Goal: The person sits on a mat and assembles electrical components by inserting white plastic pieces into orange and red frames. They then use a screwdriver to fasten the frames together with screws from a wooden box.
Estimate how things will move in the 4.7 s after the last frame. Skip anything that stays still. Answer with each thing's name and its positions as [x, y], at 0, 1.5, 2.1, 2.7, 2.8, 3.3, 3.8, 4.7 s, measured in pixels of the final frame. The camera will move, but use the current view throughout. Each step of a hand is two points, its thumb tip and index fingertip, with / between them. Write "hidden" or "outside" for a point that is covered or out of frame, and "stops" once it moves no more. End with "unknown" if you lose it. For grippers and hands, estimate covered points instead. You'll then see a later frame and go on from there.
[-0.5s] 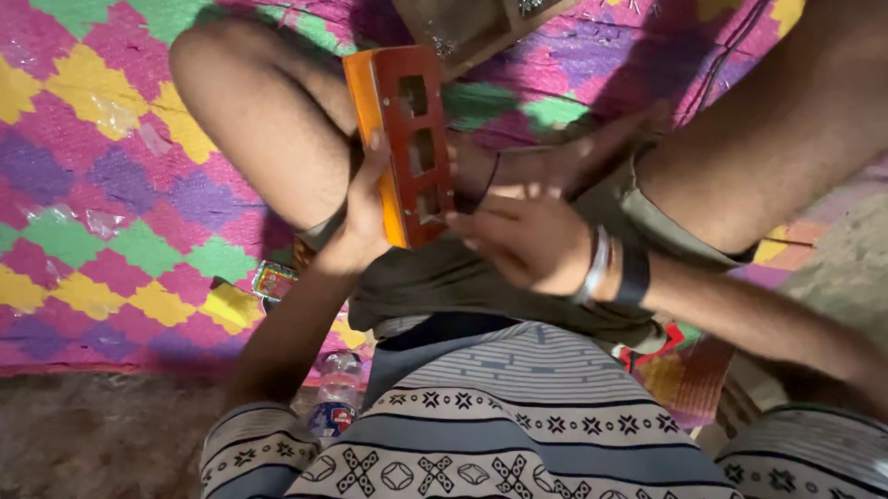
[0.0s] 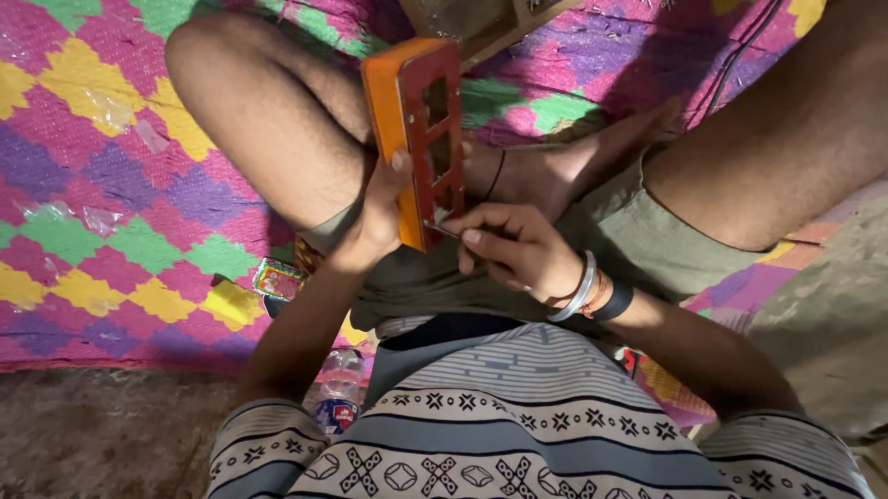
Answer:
orange wooden switch box: [398, 146] [399, 139] [390, 143] [401, 150] [395, 137] [420, 125] [444, 145] [421, 72]
dark red faceplate with three cutouts: [436, 143] [434, 137] [430, 136] [438, 140] [434, 133] [470, 127] [459, 158] [647, 50]
small screwdriver: [455, 236] [503, 182] [478, 232] [475, 216] [477, 207] [497, 195] [534, 191] [699, 141]
left hand: [393, 154]/[442, 123] [390, 123]/[447, 130] [396, 149]/[435, 117] [401, 145]/[447, 135] [403, 145]/[433, 123] [425, 163]/[428, 100] [426, 136]/[469, 131] [407, 72]/[441, 53]
right hand: [474, 236]/[447, 229] [486, 211]/[457, 196] [443, 220]/[443, 203] [441, 230]/[459, 179] [440, 244]/[467, 150] [446, 239]/[484, 146] [494, 203]/[497, 170] [642, 132]/[664, 123]

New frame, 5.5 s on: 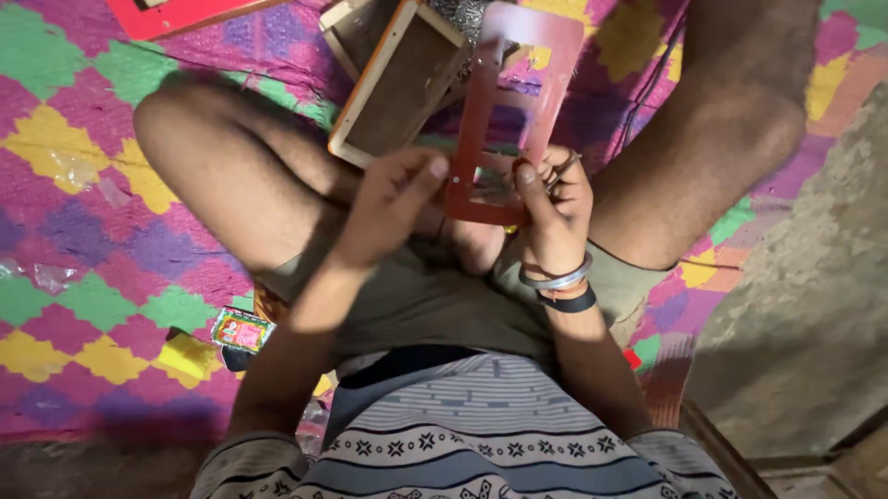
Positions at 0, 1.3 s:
dark red faceplate with three cutouts: [511, 115] [629, 114]
small screwdriver: [554, 182] [612, 211]
left hand: [440, 160]/[451, 157] [517, 123]/[510, 115]
right hand: [524, 169]/[530, 158] [593, 171]/[610, 178]

